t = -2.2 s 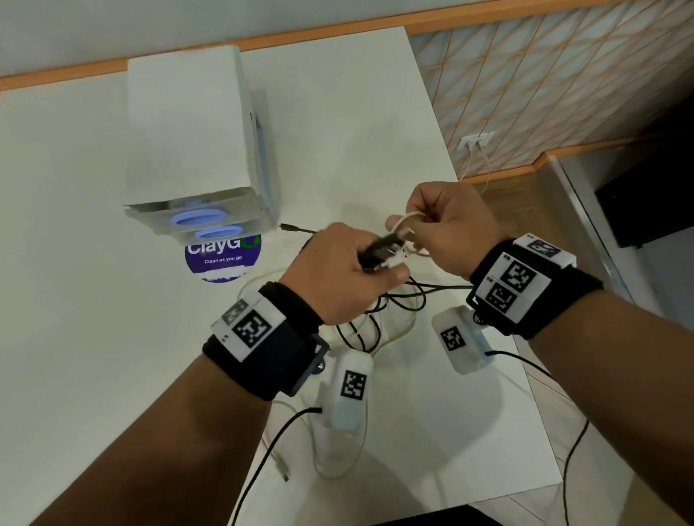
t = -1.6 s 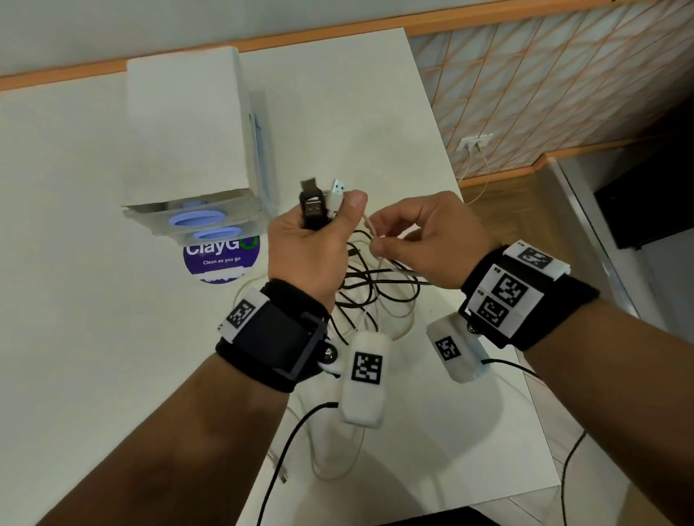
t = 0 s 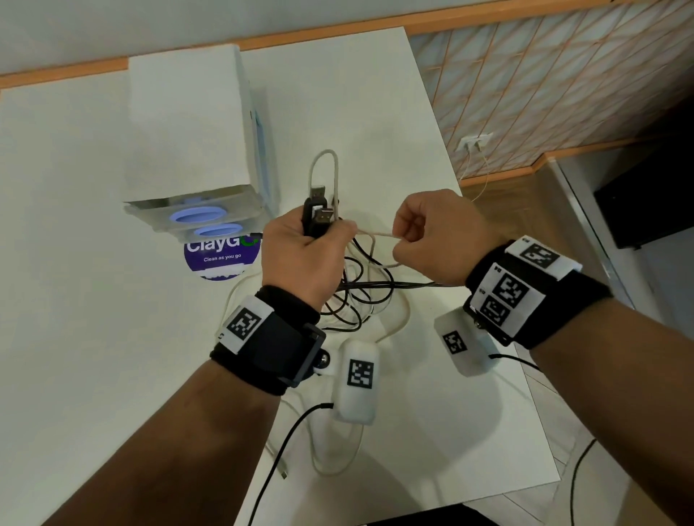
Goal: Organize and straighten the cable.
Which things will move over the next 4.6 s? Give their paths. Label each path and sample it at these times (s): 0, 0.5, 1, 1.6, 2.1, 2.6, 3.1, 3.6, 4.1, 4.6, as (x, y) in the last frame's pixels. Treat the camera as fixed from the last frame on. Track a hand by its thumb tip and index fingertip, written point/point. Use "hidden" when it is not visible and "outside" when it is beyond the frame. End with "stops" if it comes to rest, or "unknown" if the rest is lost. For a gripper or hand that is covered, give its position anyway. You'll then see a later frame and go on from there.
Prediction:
bunch of black and white USB cables: (358, 273) (360, 274) (361, 271) (362, 267) (369, 270) (373, 270) (373, 272) (367, 272) (364, 265) (357, 265)
left hand: (352, 219)/(338, 247) (365, 220)/(350, 246) (356, 214)/(342, 239) (362, 223)/(335, 252) (376, 233)/(363, 253) (394, 227)/(367, 246) (387, 232)/(370, 250) (381, 241)/(348, 270) (350, 231)/(353, 247) (348, 237)/(352, 252)
right hand: (400, 248)/(394, 242) (364, 238)/(369, 233) (375, 234)/(382, 226) (386, 205)/(378, 196) (385, 204)/(391, 205) (376, 207)/(387, 225) (386, 234)/(383, 240) (375, 243)/(370, 256) (398, 202)/(391, 212) (374, 236)/(377, 207)

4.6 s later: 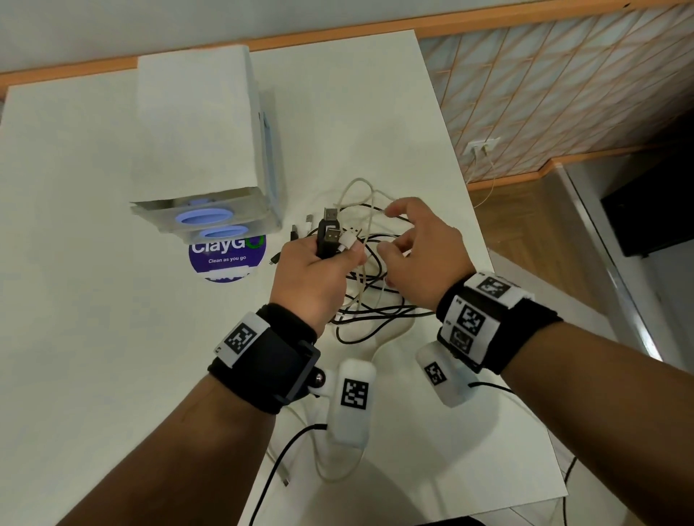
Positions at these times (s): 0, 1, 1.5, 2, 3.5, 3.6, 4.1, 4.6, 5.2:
bunch of black and white USB cables: (364, 271) (371, 280) (377, 283) (373, 269) (370, 278) (368, 277) (356, 277) (351, 276) (343, 283)
left hand: (355, 242)/(360, 258) (371, 245)/(368, 240) (385, 255)/(377, 269) (341, 252)/(334, 267) (346, 241)/(345, 240) (347, 239)/(342, 237) (333, 233)/(332, 230) (322, 243)/(316, 256) (329, 241)/(331, 234)
right hand: (382, 241)/(385, 212) (414, 191)/(413, 206) (386, 218)/(381, 241) (460, 161)/(454, 156) (377, 217)/(368, 221) (371, 219)/(360, 223) (390, 246)/(370, 260) (369, 191)/(362, 194) (347, 245)/(336, 256)

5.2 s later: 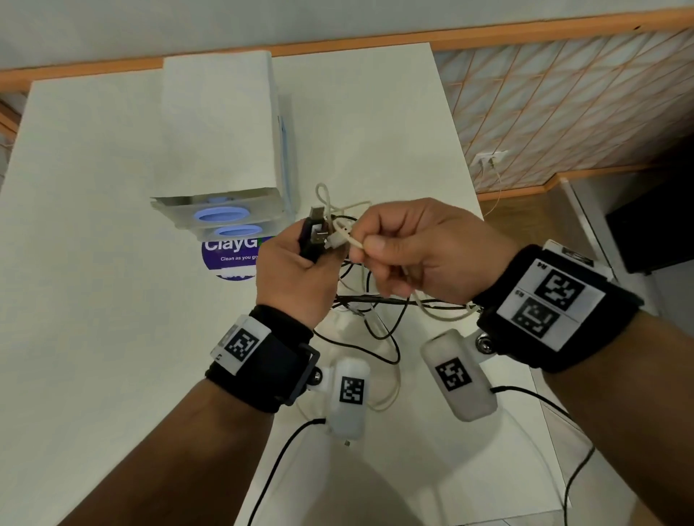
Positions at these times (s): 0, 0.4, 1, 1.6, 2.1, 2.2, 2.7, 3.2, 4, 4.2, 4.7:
bunch of black and white USB cables: (360, 284) (362, 287) (363, 287) (349, 284) (372, 290) (373, 291) (361, 284) (365, 274) (359, 273) (349, 277) (374, 277)
left hand: (345, 243)/(349, 236) (361, 250)/(360, 247) (341, 242)/(340, 239) (331, 199)/(317, 243) (382, 269)/(361, 283) (385, 270)/(353, 285) (360, 222)/(349, 237) (348, 224)/(342, 246) (353, 223)/(351, 249) (328, 189)/(348, 205) (382, 257)/(348, 280)
right hand: (367, 246)/(356, 257) (382, 288)/(377, 312) (363, 221)/(369, 253) (364, 239)/(344, 242) (359, 223)/(358, 238) (360, 222)/(358, 231) (372, 248)/(358, 251) (384, 206)/(356, 184) (376, 201)/(365, 195) (355, 253)/(341, 249) (393, 201)/(378, 197)

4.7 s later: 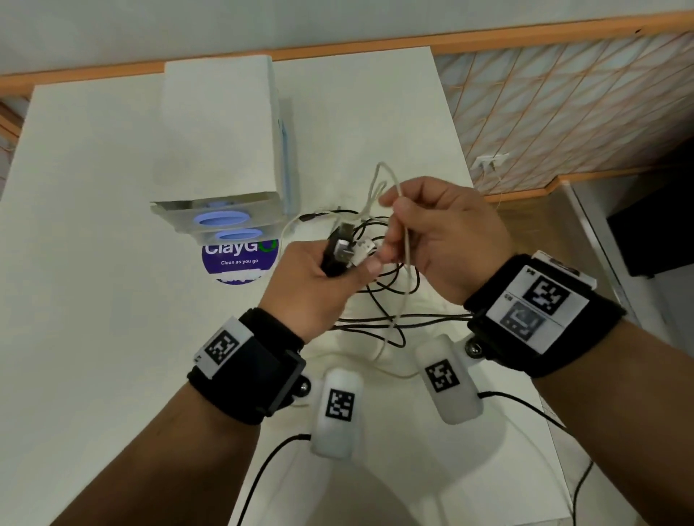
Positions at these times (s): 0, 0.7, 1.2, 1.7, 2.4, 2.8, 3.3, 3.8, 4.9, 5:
bunch of black and white USB cables: (374, 282) (354, 272) (345, 238) (330, 255) (368, 270) (374, 281) (379, 275) (398, 279) (421, 285) (426, 289)
left hand: (382, 261)/(348, 284) (295, 235)/(282, 259) (297, 236)/(263, 265) (313, 194)/(341, 218) (368, 235)/(353, 247) (403, 249)/(393, 250) (396, 305)/(380, 313) (422, 223)/(383, 254) (439, 232)/(443, 248) (445, 235)/(445, 249)
right hand: (393, 206)/(378, 202) (460, 202)/(502, 166) (299, 267)/(308, 255) (331, 254)/(324, 281) (419, 195)/(404, 198) (371, 272)/(361, 296) (451, 193)/(410, 204) (470, 170)/(444, 207) (419, 267)/(424, 296) (437, 245)/(426, 286)

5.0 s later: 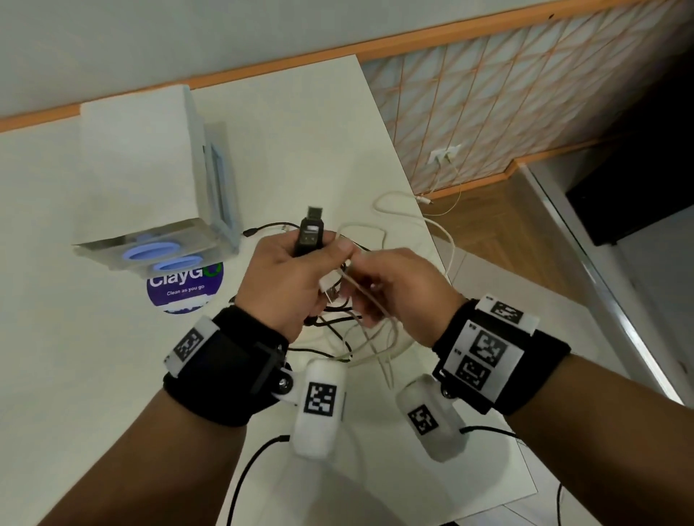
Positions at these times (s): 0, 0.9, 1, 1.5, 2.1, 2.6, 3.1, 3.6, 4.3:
bunch of black and white USB cables: (342, 295) (345, 296) (350, 297) (330, 280) (324, 275) (330, 275) (343, 278) (329, 279) (334, 263)
left hand: (354, 241)/(353, 254) (368, 244)/(368, 253) (368, 239)/(362, 259) (269, 188)/(290, 218) (264, 183)/(284, 217) (307, 187)/(297, 211) (347, 241)/(336, 209) (383, 257)/(364, 247) (296, 192)/(322, 227)
right hand: (346, 252)/(344, 292) (358, 268)/(382, 292) (381, 229)/(389, 257) (410, 242)/(419, 244) (375, 260)/(390, 269) (395, 218)/(426, 254) (395, 246)/(397, 250) (360, 224)/(367, 234) (340, 290)/(358, 300)

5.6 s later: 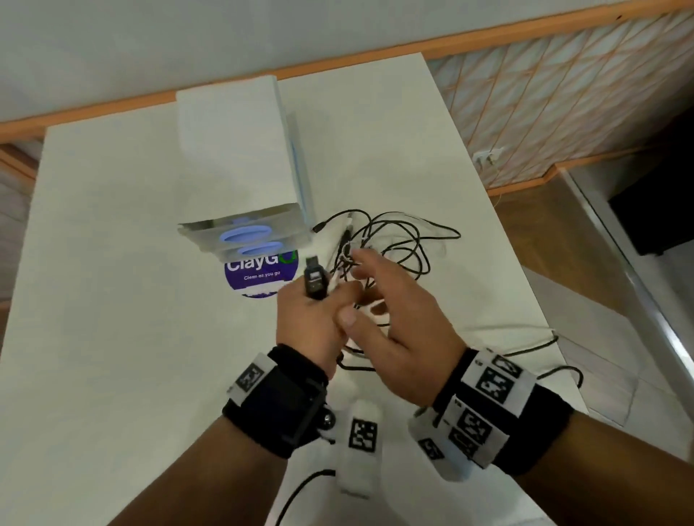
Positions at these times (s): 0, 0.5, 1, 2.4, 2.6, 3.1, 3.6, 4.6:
bunch of black and white USB cables: (374, 255) (357, 263) (351, 254) (365, 251) (363, 256) (368, 259) (362, 268) (379, 276)
left hand: (357, 284)/(354, 299) (300, 272)/(274, 295) (337, 274)/(334, 277) (315, 224)/(330, 263) (261, 210)/(280, 253) (343, 257)/(341, 267) (324, 220)/(324, 225) (369, 246)/(356, 263)
right hand: (346, 308)/(345, 263) (359, 298)/(356, 303) (355, 294)/(345, 291) (354, 302)/(356, 300) (372, 285)/(373, 287) (388, 260)/(395, 275) (375, 269)/(364, 275) (388, 255)/(381, 265)

